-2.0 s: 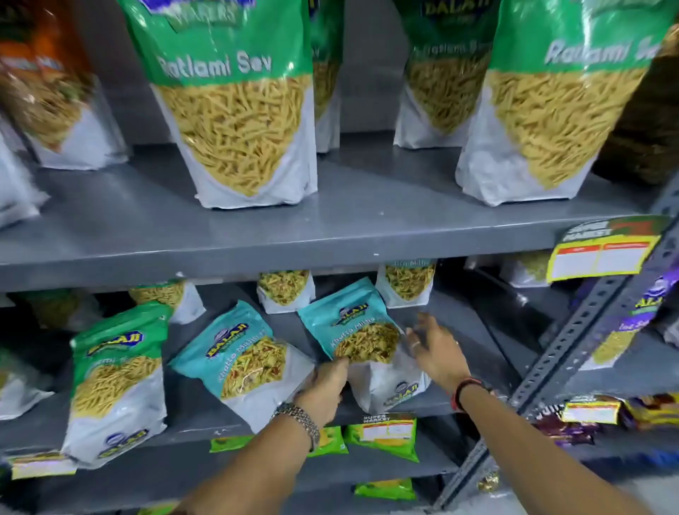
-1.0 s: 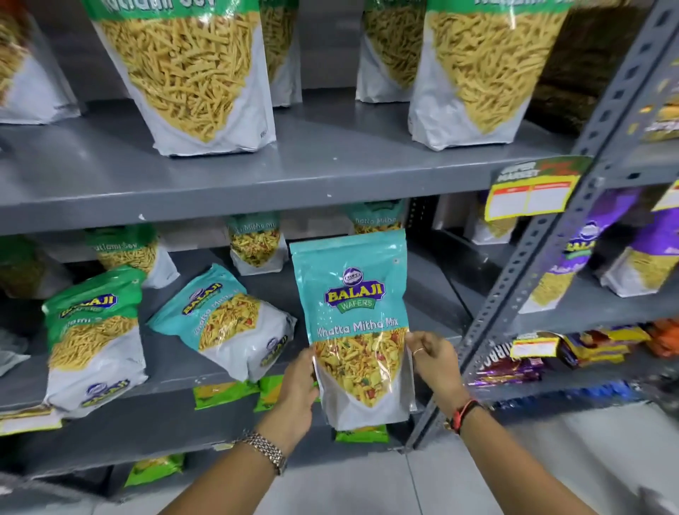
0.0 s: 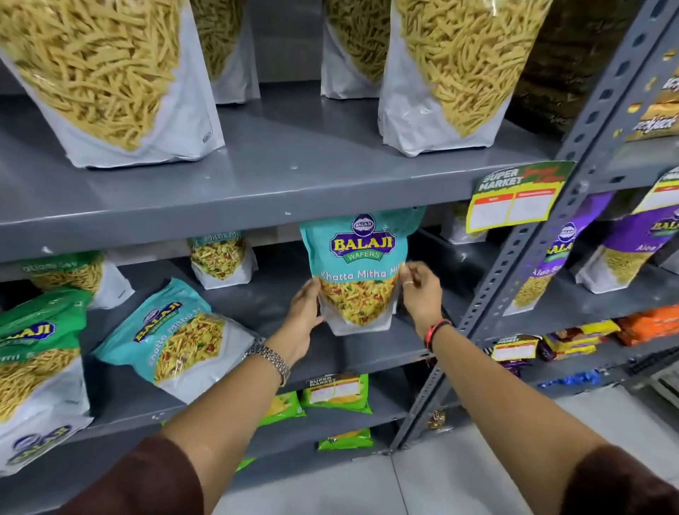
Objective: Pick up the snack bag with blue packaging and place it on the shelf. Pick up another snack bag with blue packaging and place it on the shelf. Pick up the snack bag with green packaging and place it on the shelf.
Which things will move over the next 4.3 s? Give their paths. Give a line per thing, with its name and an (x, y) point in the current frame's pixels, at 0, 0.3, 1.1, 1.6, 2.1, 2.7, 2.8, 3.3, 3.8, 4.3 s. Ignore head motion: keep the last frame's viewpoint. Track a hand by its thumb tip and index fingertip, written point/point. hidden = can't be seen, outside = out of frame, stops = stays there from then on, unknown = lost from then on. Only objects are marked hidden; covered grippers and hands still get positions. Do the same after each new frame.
blue Balaji Khatta Mitha Mix bag: (180, 343) (180, 343) (180, 343) (188, 346) (192, 389) (235, 383) (227, 354) (213, 294) (219, 296) (219, 296)
left hand: (319, 279)/(327, 276) (323, 276)/(330, 273) (149, 385)/(162, 389) (150, 376)/(163, 381) (138, 415)/(155, 414) (163, 395)/(168, 408) (160, 367)/(163, 379) (159, 300)/(164, 301) outside outside
right hand: (403, 268)/(397, 272) (401, 281)/(392, 274) (257, 320)/(254, 333) (208, 320)/(226, 322) (256, 374)/(253, 380) (309, 384)/(301, 390) (305, 361)/(293, 361) (267, 293)/(262, 293) (199, 355)/(191, 366) (76, 352)/(87, 359)

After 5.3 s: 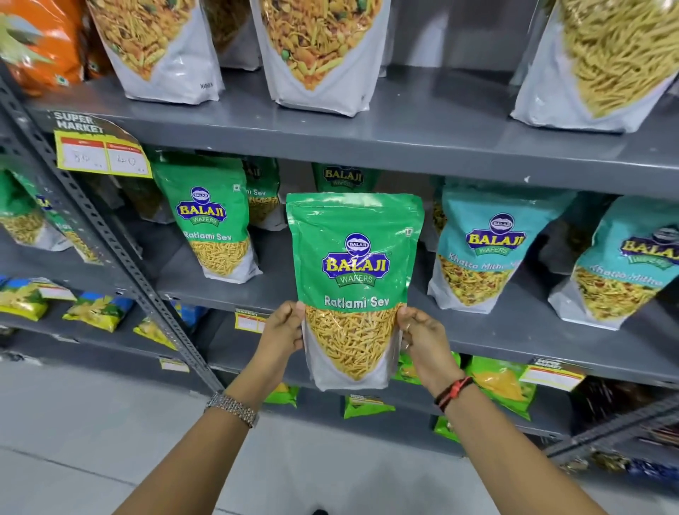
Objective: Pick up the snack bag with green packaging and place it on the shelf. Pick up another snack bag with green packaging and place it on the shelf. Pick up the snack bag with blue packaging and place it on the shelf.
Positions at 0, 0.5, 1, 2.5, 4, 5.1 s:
blue Balaji Khatta Mitha Mix bag: (484, 255) (484, 255) (484, 255) (484, 255) (476, 258) (466, 257)
green Balaji Ratlami Sev bag: (352, 292) (338, 247) (334, 238) stops
green Balaji Ratlami Sev bag: (210, 221) (210, 221) (210, 221) (211, 216) (243, 215) hidden
left hand: (305, 303)/(307, 315) (297, 248)/(300, 255) (290, 250)/(298, 255) (242, 268)/(253, 277) (420, 270)/(424, 279) (563, 275)/(546, 281)
right hand: (398, 314)/(396, 321) (376, 269)/(369, 262) (377, 266)/(374, 271) (330, 304)/(322, 293) (490, 299)/(501, 277) (641, 312)/(650, 308)

